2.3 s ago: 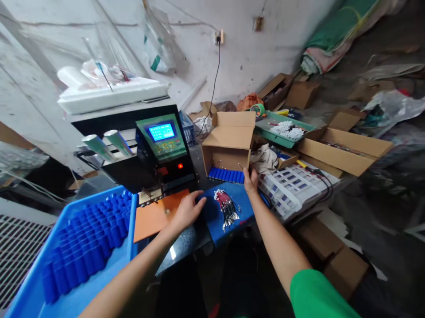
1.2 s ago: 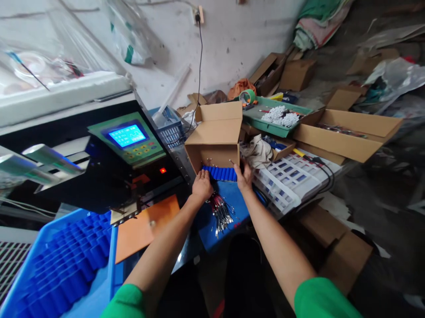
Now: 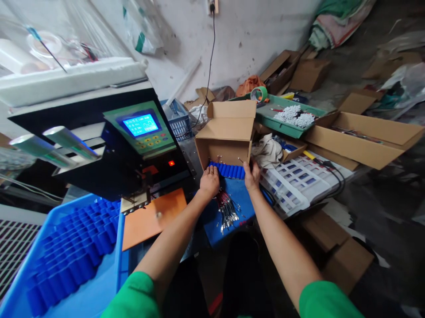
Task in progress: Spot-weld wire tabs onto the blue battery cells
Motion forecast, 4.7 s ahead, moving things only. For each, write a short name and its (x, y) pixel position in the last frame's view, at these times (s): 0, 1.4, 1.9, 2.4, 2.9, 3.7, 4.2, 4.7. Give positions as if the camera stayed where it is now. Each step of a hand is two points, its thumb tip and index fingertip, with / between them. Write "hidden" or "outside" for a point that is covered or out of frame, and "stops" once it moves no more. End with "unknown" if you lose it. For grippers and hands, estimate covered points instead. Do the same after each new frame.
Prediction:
red and black wire lead with tabs: hidden hidden hidden (222, 191) (229, 176) (151, 264) (128, 311) (154, 292)
left hand: (216, 178)/(216, 166) (125, 299)/(132, 285) (127, 296)/(132, 282) (127, 295)/(132, 281) (125, 298)/(130, 283) (150, 280)/(156, 269) (126, 316)/(137, 315) (83, 297)/(86, 272)
right hand: (246, 162)/(245, 155) (221, 189)/(222, 194) (221, 190)/(224, 194) (221, 190)/(224, 194) (228, 171)/(231, 172) (147, 248)/(153, 250) (122, 316)/(134, 312) (142, 306)/(152, 305)

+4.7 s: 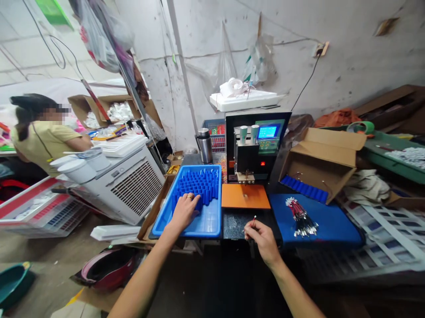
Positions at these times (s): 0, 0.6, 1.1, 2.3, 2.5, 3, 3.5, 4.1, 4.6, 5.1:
blue battery cell: hidden (210, 191) (242, 181) (243, 185) stops
red and black wire lead with tabs: (251, 224) (259, 219) (268, 214) (250, 181) (250, 181) (250, 181) (251, 182) (251, 187) (246, 192) (253, 189)
left hand: (196, 210)/(201, 197) (216, 194)/(213, 188) (246, 186)/(241, 189) (247, 188)/(248, 184) (247, 188)/(248, 184) (247, 187)/(249, 183) (247, 187)/(248, 183) (241, 189)/(241, 189) (245, 193)/(245, 195) (245, 196)/(250, 188)
right hand: (245, 226)/(246, 232) (254, 221)/(254, 226) (265, 213)/(264, 217) (250, 180)/(247, 181) (249, 179)/(247, 182) (249, 179)/(247, 182) (250, 183)/(250, 185) (253, 184)/(255, 190) (250, 188)/(250, 191) (256, 184)/(256, 188)

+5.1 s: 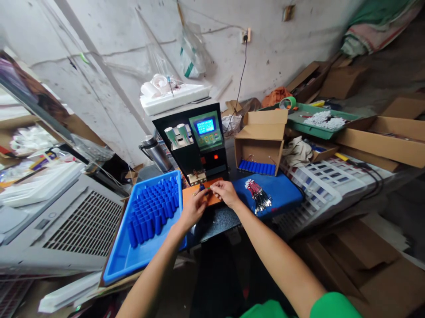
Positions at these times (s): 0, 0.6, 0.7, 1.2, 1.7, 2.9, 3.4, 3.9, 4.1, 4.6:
blue battery cell: (202, 189) (196, 190) (199, 188) (199, 187) (202, 189) (202, 190) (202, 190) (202, 190) (202, 189) (211, 186)
red and black wire lead with tabs: (211, 191) (210, 186) (210, 186) (211, 186) (210, 186) hidden (206, 185) (206, 185) (208, 183) (226, 170)
left hand: (206, 200)/(209, 190) (204, 190)/(204, 190) (206, 188)/(205, 190) (206, 189)/(205, 190) (207, 191)/(207, 189) (205, 192)/(208, 187) (206, 192)/(207, 188) (206, 192)/(207, 190) (206, 191)/(207, 190) (211, 193)/(212, 188)

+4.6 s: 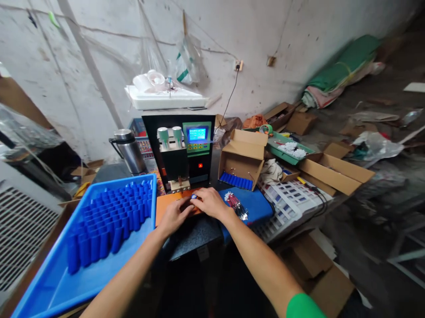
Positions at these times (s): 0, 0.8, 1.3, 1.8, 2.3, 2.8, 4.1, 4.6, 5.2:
blue battery cell: (194, 198) (223, 177) hidden hidden hidden hidden hidden hidden hidden
red and black wire lead with tabs: (211, 182) (230, 170) hidden hidden hidden hidden hidden hidden hidden
red and black wire lead with tabs: hidden hidden hidden hidden (231, 196) (236, 190) (188, 216) (200, 228) (209, 214)
left hand: (193, 205)/(194, 200) (193, 203)/(195, 202) (193, 202)/(195, 201) (192, 202)/(194, 201) (192, 201)/(194, 201) (193, 201)/(194, 201) (188, 219)/(188, 225) (123, 241)/(114, 245) (178, 207)/(176, 204)
right hand: (192, 198)/(192, 198) (221, 177)/(220, 175) (234, 188)/(234, 193) (235, 194)/(237, 200) (234, 195)/(234, 200) (237, 189)/(235, 192) (189, 218)/(192, 221) (198, 224)/(201, 229) (207, 211)/(208, 214)

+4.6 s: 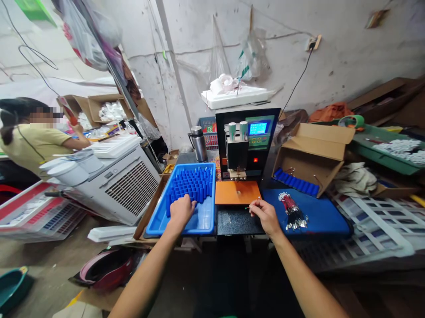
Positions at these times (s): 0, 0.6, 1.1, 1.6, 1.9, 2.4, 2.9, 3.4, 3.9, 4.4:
blue battery cell: hidden (228, 183) (237, 181) stops
red and black wire lead with tabs: (251, 208) (260, 199) (256, 186) (242, 178) (242, 178) (241, 177) (241, 178) (242, 180) (242, 185) (238, 189)
left hand: (194, 200)/(188, 201) (233, 185)/(232, 183) (241, 185)/(241, 182) (239, 185)/(240, 179) (239, 184)/(240, 179) (240, 184)/(241, 179) (240, 184)/(241, 179) (239, 184)/(240, 180) (235, 189)/(234, 190) (236, 191)/(236, 194)
right hand: (250, 204)/(252, 209) (259, 195)/(259, 199) (255, 183)/(254, 185) (241, 177)/(240, 179) (240, 176)/(239, 179) (240, 176)/(239, 179) (240, 177)/(238, 179) (240, 182)/(241, 185) (242, 180)/(245, 187) (239, 187)/(239, 188)

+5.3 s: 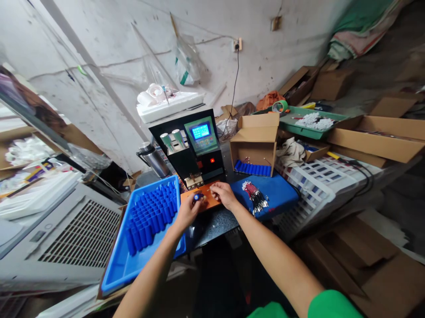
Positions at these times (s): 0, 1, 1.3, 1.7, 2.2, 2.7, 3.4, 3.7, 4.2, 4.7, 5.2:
blue battery cell: (197, 198) (200, 193) (200, 193) (199, 193) (199, 193) (200, 193) (203, 193) (218, 179) (236, 164) (237, 163) hidden
red and black wire lead with tabs: (209, 192) (203, 188) (203, 189) (202, 188) (202, 188) (203, 188) (225, 172) (232, 166) (244, 157) (244, 156) hidden
right hand: (210, 187)/(212, 190) (203, 186)/(205, 190) (201, 188)/(202, 191) (202, 188)/(202, 190) (201, 188)/(201, 190) (201, 188)/(202, 191) (201, 195)/(200, 193) (216, 181)/(215, 177) (236, 167)/(236, 163) (237, 165)/(236, 161) (248, 178)/(245, 181)

